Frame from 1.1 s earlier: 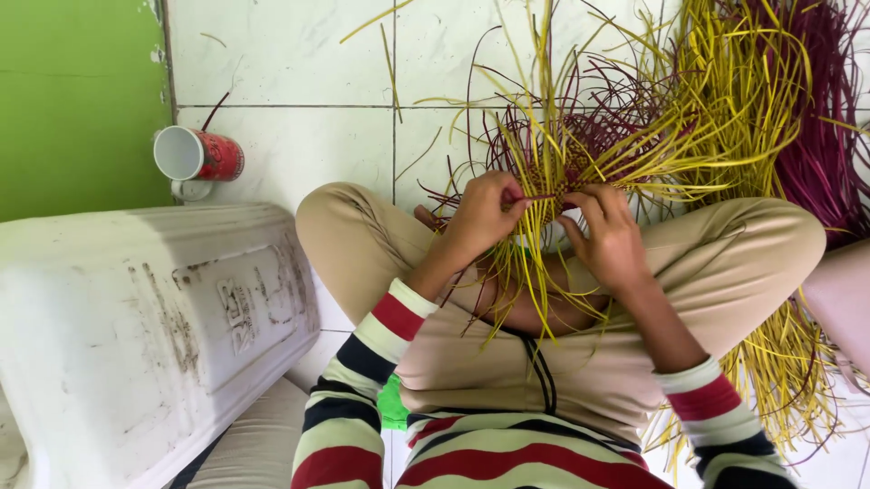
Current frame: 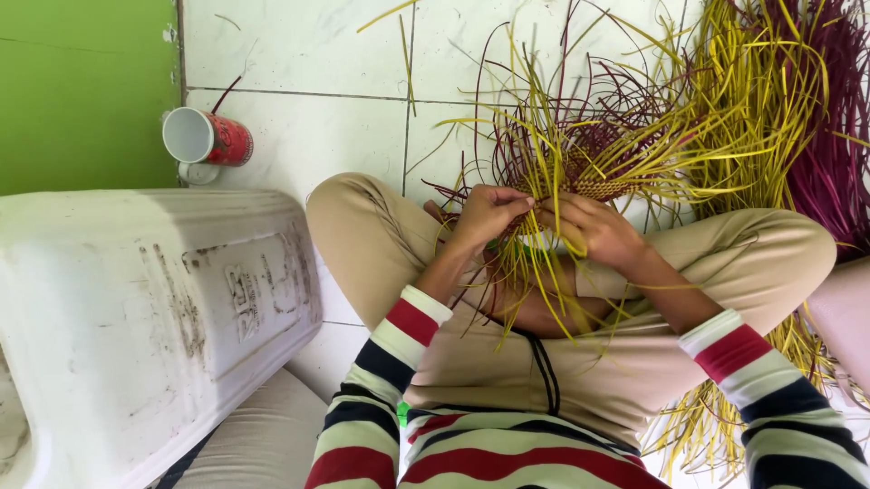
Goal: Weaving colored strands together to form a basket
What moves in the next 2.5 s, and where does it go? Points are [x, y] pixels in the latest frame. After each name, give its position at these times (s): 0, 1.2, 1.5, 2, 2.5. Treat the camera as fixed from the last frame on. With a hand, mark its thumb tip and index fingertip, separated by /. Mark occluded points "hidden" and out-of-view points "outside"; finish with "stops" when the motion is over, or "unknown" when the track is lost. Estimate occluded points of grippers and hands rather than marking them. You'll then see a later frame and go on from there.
partly woven yellow and maroon basket: [560, 187] [573, 112] [561, 97] [546, 105] [544, 106]
left hand: [533, 203]/[535, 200] [563, 104]/[567, 103] [532, 112]/[536, 107] [523, 118]/[520, 112] [514, 105]/[516, 105]
right hand: [550, 222]/[539, 216] [570, 99]/[572, 97] [540, 107]/[540, 98] [527, 97]/[527, 93] [530, 124]/[525, 117]

